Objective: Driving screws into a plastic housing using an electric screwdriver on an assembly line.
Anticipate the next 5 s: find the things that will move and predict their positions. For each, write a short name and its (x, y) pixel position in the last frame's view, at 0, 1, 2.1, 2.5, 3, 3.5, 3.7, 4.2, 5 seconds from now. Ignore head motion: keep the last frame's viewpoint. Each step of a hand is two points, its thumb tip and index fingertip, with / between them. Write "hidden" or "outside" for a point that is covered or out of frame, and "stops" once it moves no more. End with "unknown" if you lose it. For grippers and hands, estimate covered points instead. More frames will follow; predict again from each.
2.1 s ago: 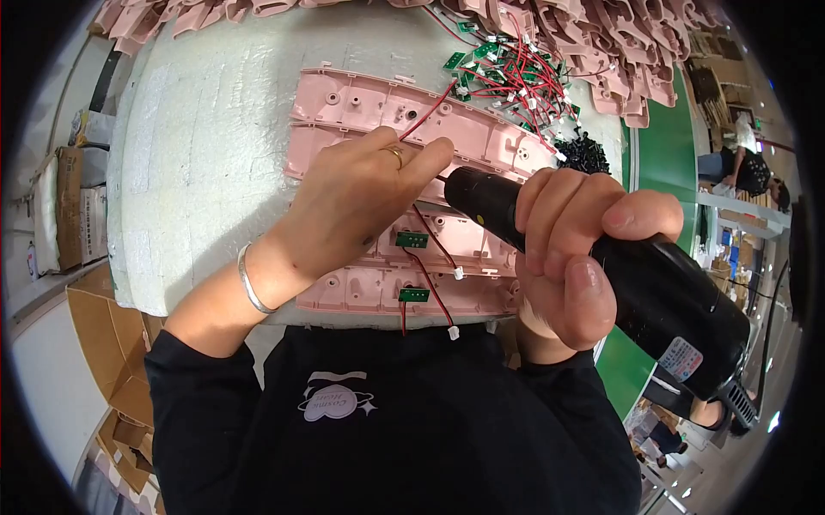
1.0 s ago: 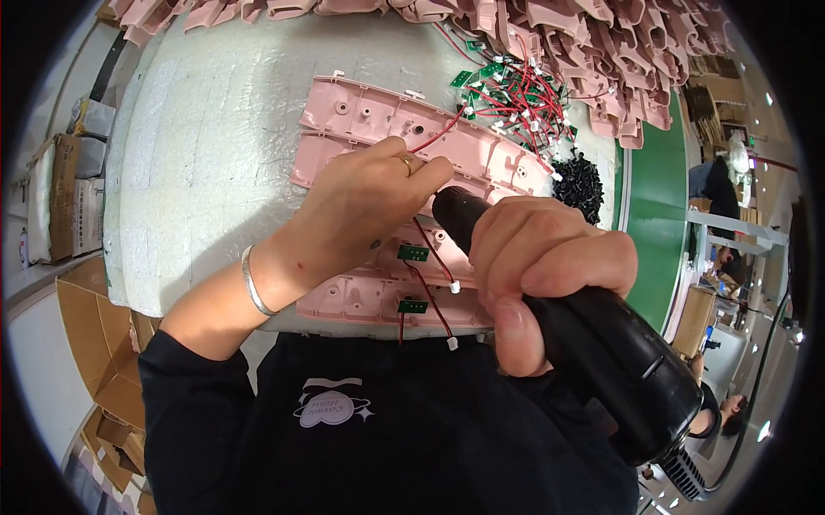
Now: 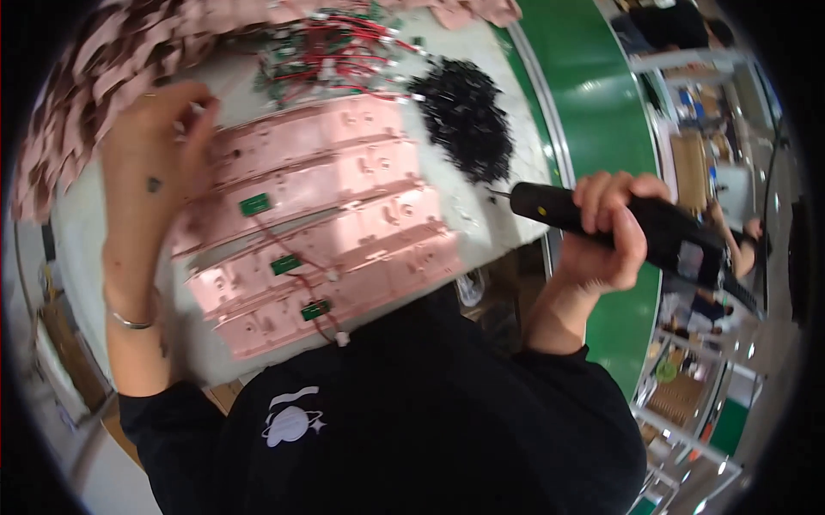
black electric screwdriver: (619, 223) (648, 232) (615, 290) (577, 301) (308, 310) (246, 307) (209, 326) (390, 193) (624, 201)
left hand: (209, 109)/(207, 95) (455, 199)/(472, 167) (394, 204)/(396, 190) (350, 213)/(368, 200) (246, 228)/(238, 209) (259, 225)/(252, 208) (254, 223)/(252, 207) (252, 224)/(243, 210) (256, 206)/(249, 174)
right hand: (626, 219)/(640, 175) (686, 252)/(701, 217) (670, 369)/(715, 316) (626, 387)/(688, 333) (328, 358)/(308, 268) (235, 319)/(225, 241) (195, 338)/(204, 263) (394, 220)/(371, 32) (618, 181)/(624, 149)

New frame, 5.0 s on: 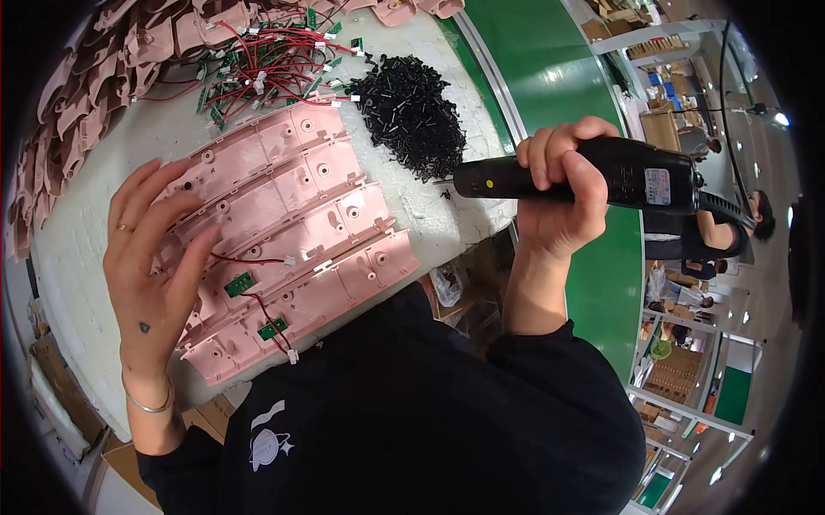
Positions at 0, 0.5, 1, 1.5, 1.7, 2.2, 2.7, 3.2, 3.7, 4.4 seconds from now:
black electric screwdriver: (580, 175) (592, 175) (619, 169) (624, 222) (592, 224) (166, 321) (150, 382) (154, 330) (561, 163) (594, 165)
left hand: (199, 230)/(187, 200) (344, 188)/(350, 154) (443, 156)/(437, 139) (433, 180)/(426, 160) (378, 203)/(388, 118) (189, 254)/(181, 234) (211, 250)/(205, 234) (206, 252)/(198, 235) (185, 254)/(175, 226) (374, 162)/(384, 134)
right hand: (570, 154)/(574, 118) (601, 162)/(607, 123) (647, 172)/(658, 133) (675, 280)/(704, 237) (639, 291)/(685, 229) (191, 353)/(136, 269) (165, 384)/(129, 335) (155, 339)/(98, 267) (535, 136)/(542, 98) (631, 160)/(640, 106)

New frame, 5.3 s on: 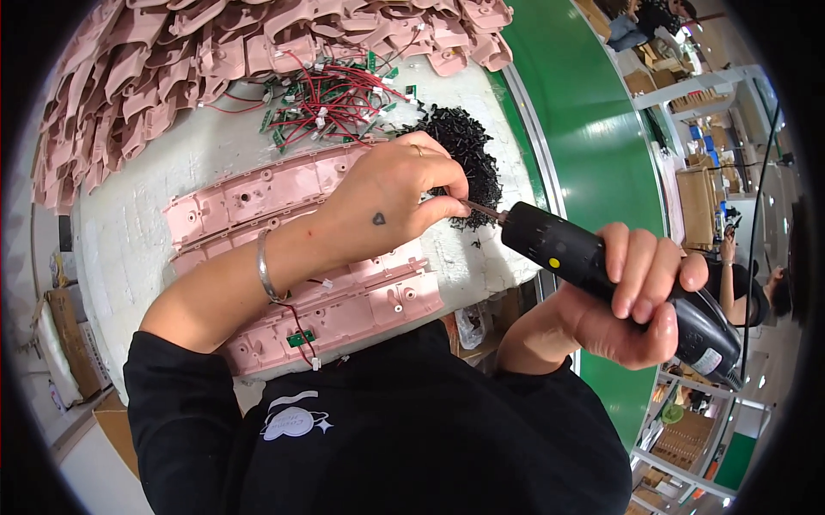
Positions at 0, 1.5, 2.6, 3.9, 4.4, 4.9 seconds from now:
black electric screwdriver: (619, 277) (595, 247) (583, 240) (260, 159) (240, 173) (258, 162)
green circuit board with red wire: hidden hidden (209, 146) (260, 194) (262, 195) hidden
left hand: (457, 211)/(453, 197) (291, 133)/(279, 133) (196, 149)/(196, 135) (256, 201)/(251, 196) stops
right hand: (664, 319)/(694, 280) (628, 250)/(643, 209) (620, 245)/(635, 190) (226, 169)/(229, 87) (203, 181)/(213, 128) (200, 200)/(199, 151)

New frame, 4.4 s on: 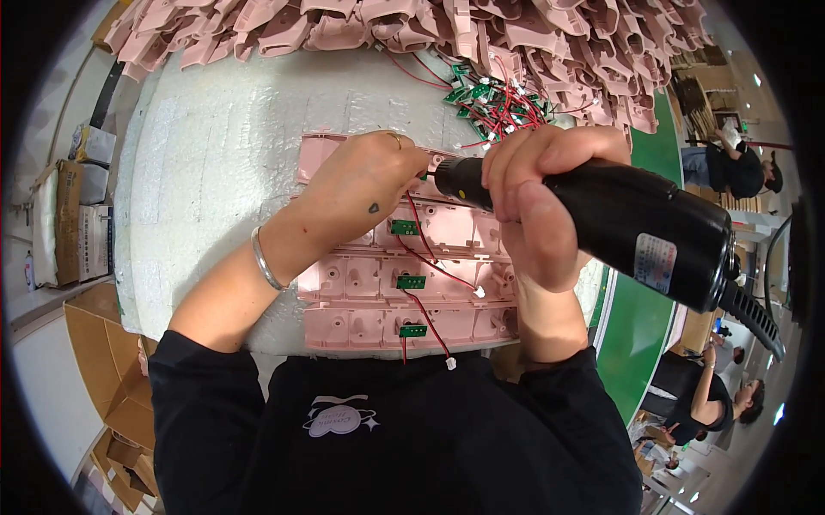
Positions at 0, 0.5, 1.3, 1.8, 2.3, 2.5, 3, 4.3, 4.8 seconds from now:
black electric screwdriver: (596, 212) (591, 205) (652, 314) (668, 342) (673, 348) (673, 349) (674, 360) (572, 182) (553, 164)
left hand: (412, 180)/(414, 173) (410, 183)/(417, 176) (424, 171)/(425, 144) (562, 262)/(569, 247) (581, 273)/(585, 261) (582, 272)/(585, 262) (557, 271)/(554, 264) (391, 176)/(389, 168) (391, 174)/(392, 164)
right hand: (528, 177)/(561, 141) (480, 177)/(524, 140) (647, 293)/(658, 279) (678, 347)/(696, 328) (689, 371)/(711, 353) (689, 379)/(712, 359) (677, 393)/(701, 375) (490, 160)/(531, 102) (477, 148)/(504, 103)

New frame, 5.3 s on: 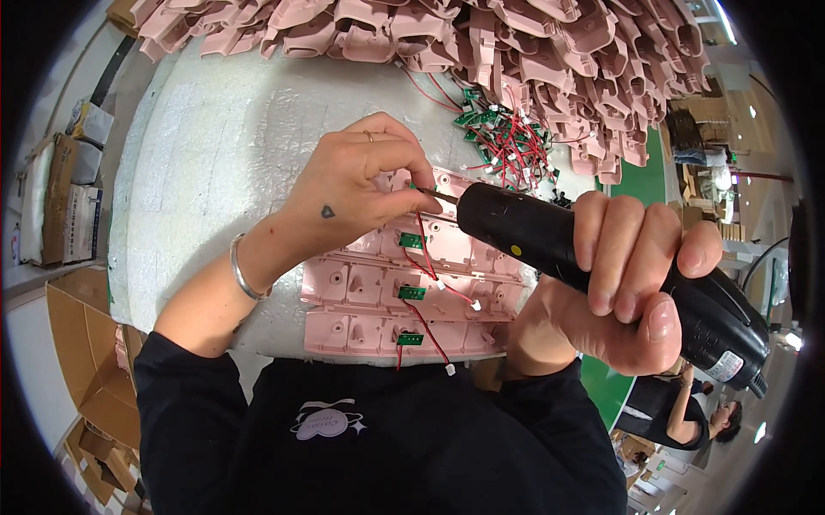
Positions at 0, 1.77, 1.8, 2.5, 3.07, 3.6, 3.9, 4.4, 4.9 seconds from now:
black electric screwdriver: (612, 264) (564, 236) (560, 239) (605, 273) (620, 177) (635, 167) (651, 279) (632, 325) (623, 328)
pink plastic housing with yellow label: (406, 335) (406, 335) (406, 335) (406, 335) (406, 335) (406, 335) (406, 335) (402, 379) (414, 203)
left hand: (429, 201)/(420, 183) (410, 179)/(406, 163) (410, 179)/(408, 162) (407, 177)/(412, 161) (392, 174)/(406, 165) (388, 185)/(401, 169) (357, 281)/(380, 249) (362, 395)/(389, 357) (365, 163)/(355, 153)
right hand: (657, 325)/(703, 262) (510, 227)/(553, 187) (500, 230)/(547, 191) (566, 264)/(604, 209) (597, 148)/(610, 136) (645, 141)/(643, 134) (681, 265)/(680, 246) (658, 314)/(660, 302) (645, 317)/(645, 305)

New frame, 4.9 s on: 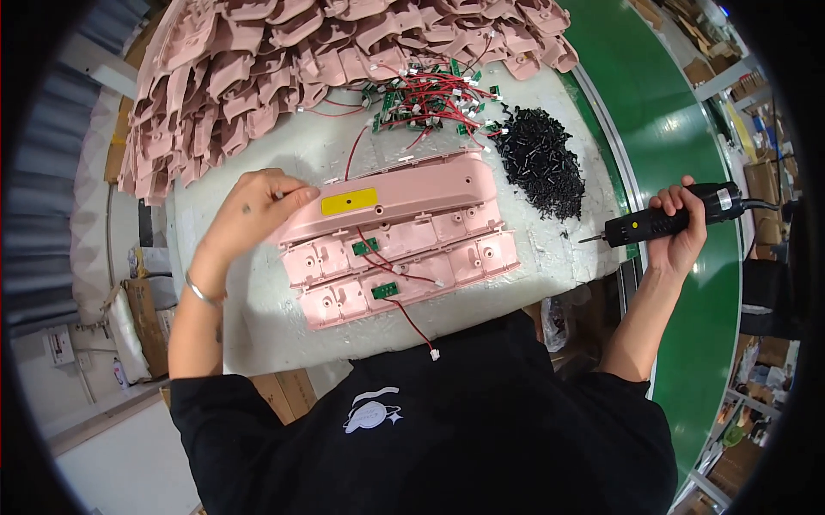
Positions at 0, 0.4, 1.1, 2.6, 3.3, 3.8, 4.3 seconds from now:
black electric screwdriver: (670, 215) (662, 207) (661, 205) (669, 210) (672, 196) (679, 195) (693, 221)
pink plastic housing with yellow label: (387, 200) (389, 194) (380, 183) (208, 257) (188, 283) stops
pink plastic housing: (393, 224) (393, 224) (387, 204) (226, 264) (200, 284) stops
left hand: (307, 197)/(305, 192) (377, 222)/(379, 171) (371, 216)/(380, 132) (215, 308)/(177, 250) (212, 296)/(179, 272) (176, 214)/(173, 213) unknown
right hand: (688, 189)/(683, 174) (677, 181)/(671, 166) (675, 184)/(671, 168) (688, 188)/(686, 172) (688, 174)/(686, 159) (699, 172)/(695, 154) (684, 188)/(685, 178)

